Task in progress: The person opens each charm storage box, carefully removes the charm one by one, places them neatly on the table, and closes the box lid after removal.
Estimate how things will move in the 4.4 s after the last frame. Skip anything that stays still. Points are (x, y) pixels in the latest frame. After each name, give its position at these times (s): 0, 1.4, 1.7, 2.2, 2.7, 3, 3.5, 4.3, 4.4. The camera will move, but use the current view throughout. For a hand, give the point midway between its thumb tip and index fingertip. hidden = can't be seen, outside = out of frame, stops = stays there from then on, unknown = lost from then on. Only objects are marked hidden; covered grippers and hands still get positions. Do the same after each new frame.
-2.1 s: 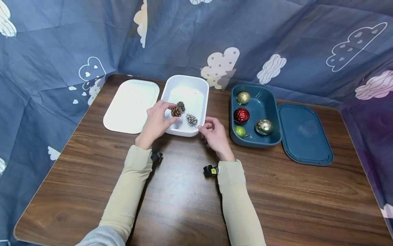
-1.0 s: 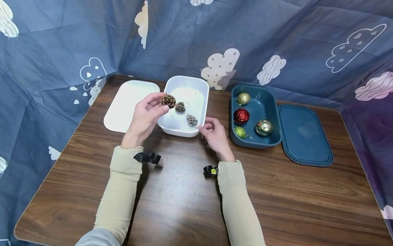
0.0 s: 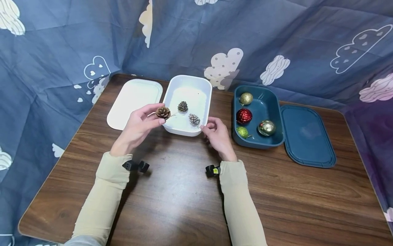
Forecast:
golden brown pine cone: (163, 113) (164, 133) (165, 136) (166, 140) stops
left hand: (170, 114) (168, 134) (169, 137) (170, 140) stops

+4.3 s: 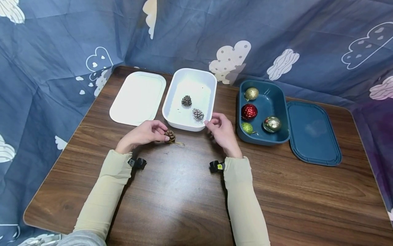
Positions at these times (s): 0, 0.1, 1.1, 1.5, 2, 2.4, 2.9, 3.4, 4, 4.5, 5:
left hand: (174, 135) (174, 135) (162, 121) (167, 110) (185, 97) (191, 98) (193, 98) (194, 102) (194, 105) stops

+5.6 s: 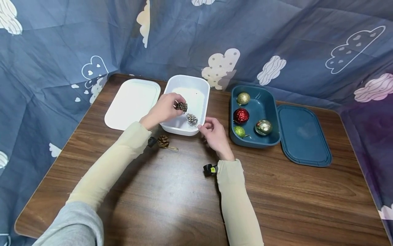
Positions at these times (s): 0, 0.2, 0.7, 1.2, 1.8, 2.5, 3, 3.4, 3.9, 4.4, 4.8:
dark pine cone: (182, 107) (182, 106) (177, 111) (172, 120) (171, 126) (174, 132) (179, 138) (182, 141) (183, 144) stops
left hand: (190, 108) (190, 107) (185, 111) (179, 120) (177, 127) (180, 132) (186, 139) (188, 141) (191, 144) stops

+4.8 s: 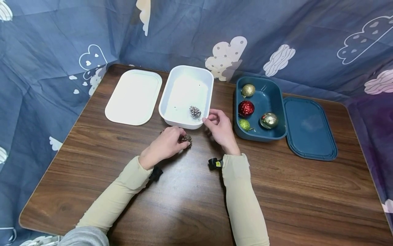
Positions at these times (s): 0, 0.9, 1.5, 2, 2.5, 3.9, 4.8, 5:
left hand: (194, 139) (195, 139) (194, 140) (187, 127) (182, 140) (161, 106) (167, 107) (167, 107)
right hand: (212, 115) (212, 115) (212, 115) (212, 115) (212, 115) (215, 108) (199, 111) (200, 113)

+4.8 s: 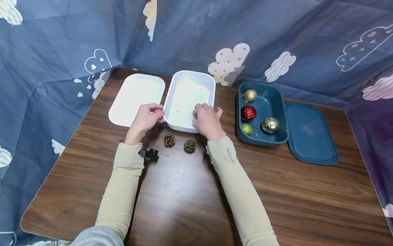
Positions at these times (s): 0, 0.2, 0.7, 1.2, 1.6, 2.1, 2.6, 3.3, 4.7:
white-tipped pine cone: (195, 114) (195, 114) (194, 115) (194, 112) (200, 108) (205, 109) (210, 113) (219, 122) (215, 141)
right hand: (202, 115) (203, 116) (203, 118) (203, 112) (205, 107) (211, 106) (216, 112) (226, 122) (220, 141)

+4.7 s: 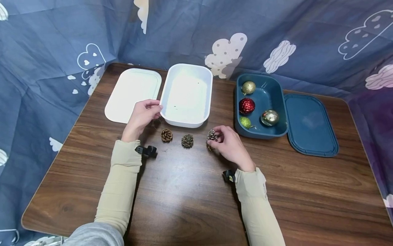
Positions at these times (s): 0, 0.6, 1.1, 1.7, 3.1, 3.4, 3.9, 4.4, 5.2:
left hand: (168, 105) (168, 105) (168, 105) (168, 105) (169, 106) (168, 107) (160, 98) (211, 101) (261, 119)
right hand: (217, 136) (217, 136) (215, 137) (214, 137) (271, 117) (302, 121) (296, 126) stops

